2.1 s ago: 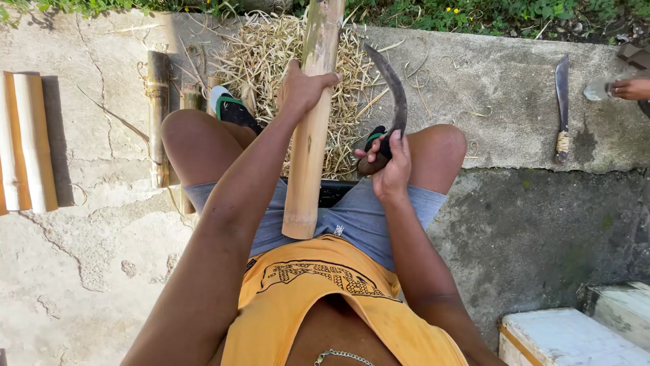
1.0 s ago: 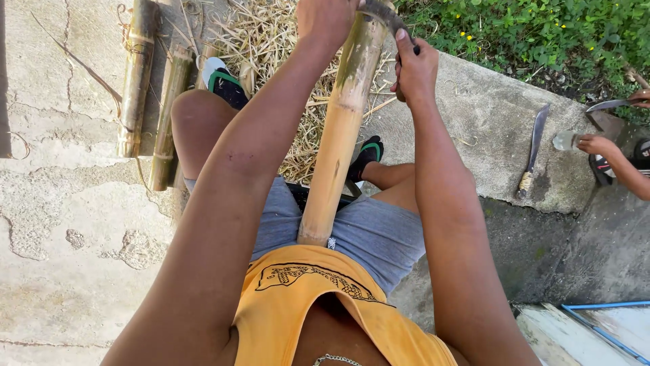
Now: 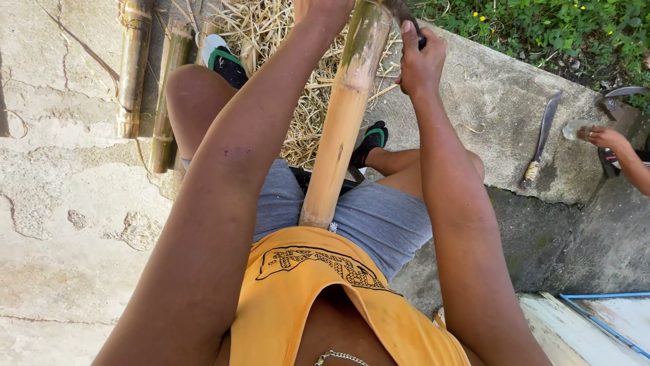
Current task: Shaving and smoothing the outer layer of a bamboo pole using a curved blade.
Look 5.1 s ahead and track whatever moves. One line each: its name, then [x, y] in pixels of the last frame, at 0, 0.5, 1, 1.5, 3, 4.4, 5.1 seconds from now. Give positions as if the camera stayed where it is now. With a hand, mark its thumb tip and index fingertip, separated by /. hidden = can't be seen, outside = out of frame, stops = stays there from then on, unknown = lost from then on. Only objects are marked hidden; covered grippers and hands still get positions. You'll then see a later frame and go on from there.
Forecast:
curved sickle blade: [402, 12] [364, 120] [400, 3] [397, 18] [394, 16] [399, 0] [364, 115]
right hand: [406, 24]/[404, 47] [376, 114]/[377, 135] [407, 8]/[403, 32] [402, 33]/[399, 57] [398, 25]/[402, 48] [399, 6]/[408, 34] [378, 113]/[387, 133]

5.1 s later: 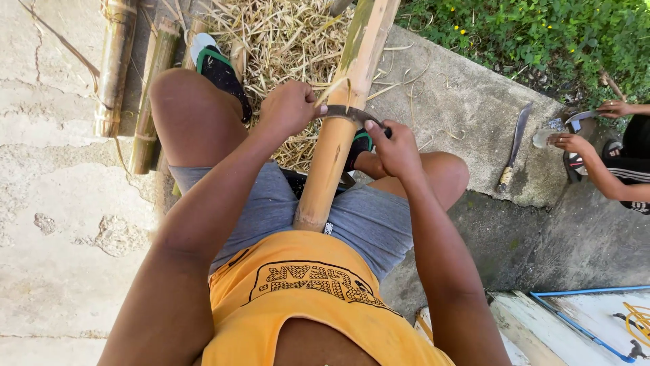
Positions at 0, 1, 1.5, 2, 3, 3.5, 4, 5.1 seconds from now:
curved sickle blade: [360, 116] outside outside [381, 10] [370, 53] outside outside outside
right hand: [374, 114]/[381, 135] outside outside/[399, 1] [389, 23]/[397, 49] [378, 64]/[381, 85] outside/[396, 22] [400, 8]/[392, 36] [401, 9]/[395, 36]

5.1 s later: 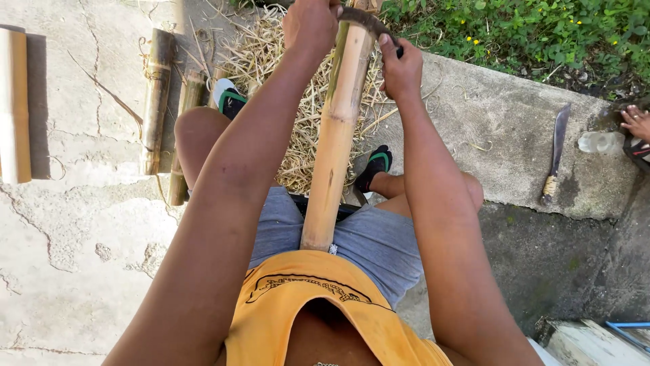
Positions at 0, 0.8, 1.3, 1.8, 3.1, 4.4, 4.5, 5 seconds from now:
curved sickle blade: [373, 24] [364, 94] [368, 124] [377, 61] [380, 36] [379, 46] [378, 49] [383, 42]
left hand: [339, 5]/[335, 7] [325, 81]/[322, 86] [326, 99]/[326, 93] [345, 21]/[342, 32] [345, 1]/[352, 20] [342, 21]/[350, 36] [342, 23]/[348, 41] [349, 19]/[356, 34]
right hand: [383, 35]/[384, 59] [370, 102]/[375, 119] [374, 142]/[385, 132] [403, 70]/[398, 57] [417, 42]/[405, 32] [413, 43]/[403, 36] [416, 50]/[407, 44] [419, 45]/[410, 35]

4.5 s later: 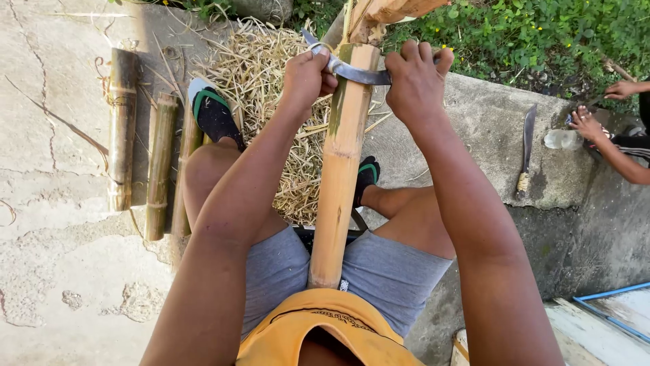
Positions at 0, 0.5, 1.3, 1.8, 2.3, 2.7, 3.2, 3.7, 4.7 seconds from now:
curved sickle blade: [364, 76] [368, 68] [363, 69] [363, 60] [374, 43] [418, 112] [390, 107] [380, 44] [367, 111]
left hand: [323, 50]/[331, 68] [330, 44]/[338, 60] [328, 45]/[337, 62] [327, 31]/[335, 47] [308, 16]/[324, 31] [358, 187]/[318, 140] [354, 190]/[313, 142] [345, 24]/[337, 20] [332, 100]/[325, 101]
right hand: [402, 76]/[393, 71] [406, 71]/[396, 62] [408, 69]/[399, 61] [403, 62]/[395, 55] [410, 56]/[401, 45] [405, 147]/[418, 141] [406, 125]/[394, 143] [394, 53]/[392, 78] [377, 120]/[384, 132]

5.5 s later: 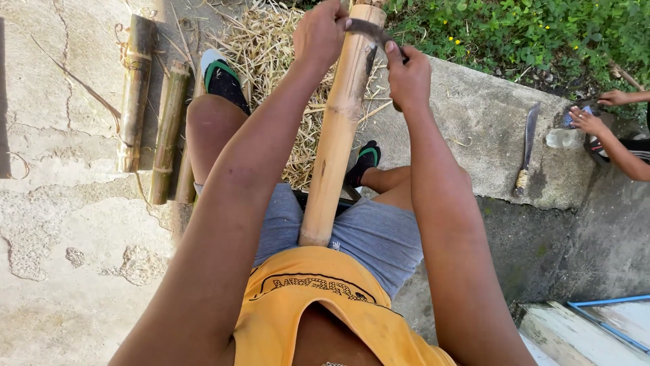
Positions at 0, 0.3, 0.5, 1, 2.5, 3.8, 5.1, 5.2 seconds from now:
curved sickle blade: [377, 33] [380, 10] [379, 13] [367, 67] [363, 46] [385, 11] [365, 61] [370, 38]
left hand: [349, 20]/[344, 24] outside/[340, 3] [348, 4]/[339, 4] [334, 56]/[333, 58] [330, 36]/[327, 36] unknown
right hand: [388, 47]/[389, 69] [393, 19]/[398, 43] [390, 23]/[400, 47] [378, 76]/[383, 88] [371, 52]/[382, 72] [390, 17]/[391, 42] [373, 70]/[374, 90] [378, 48]/[378, 71]

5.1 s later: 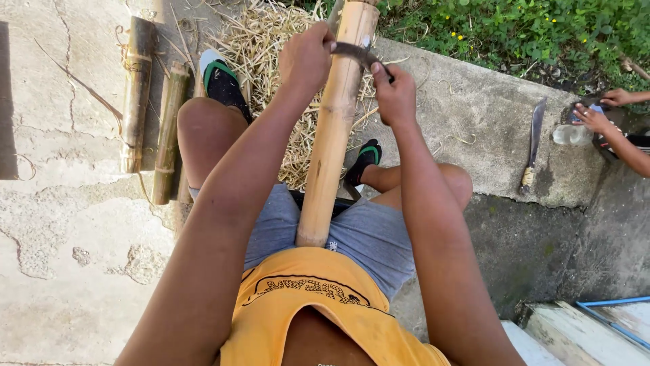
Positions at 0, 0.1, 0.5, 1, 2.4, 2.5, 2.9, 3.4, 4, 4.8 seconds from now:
curved sickle blade: [366, 57] [371, 33] [375, 7] [369, 39] [367, 12] [364, 23] [348, 100] [357, 113] [373, 31] outside
left hand: [332, 42]/[330, 42] [336, 17]/[333, 18] outside/[321, 4] [335, 25]/[332, 26] outside/[326, 3] [331, 10]/[326, 10] [317, 90]/[313, 94] [318, 84]/[312, 76] outside outside
right hand: [374, 66]/[376, 87] [379, 43]/[380, 66] [382, 11]/[387, 36] [378, 46]/[384, 69] [378, 21]/[383, 43] [374, 32]/[382, 54] [358, 108]/[366, 125] [371, 128]/[376, 104] [401, 41]/[398, 27] [412, 3]/outside

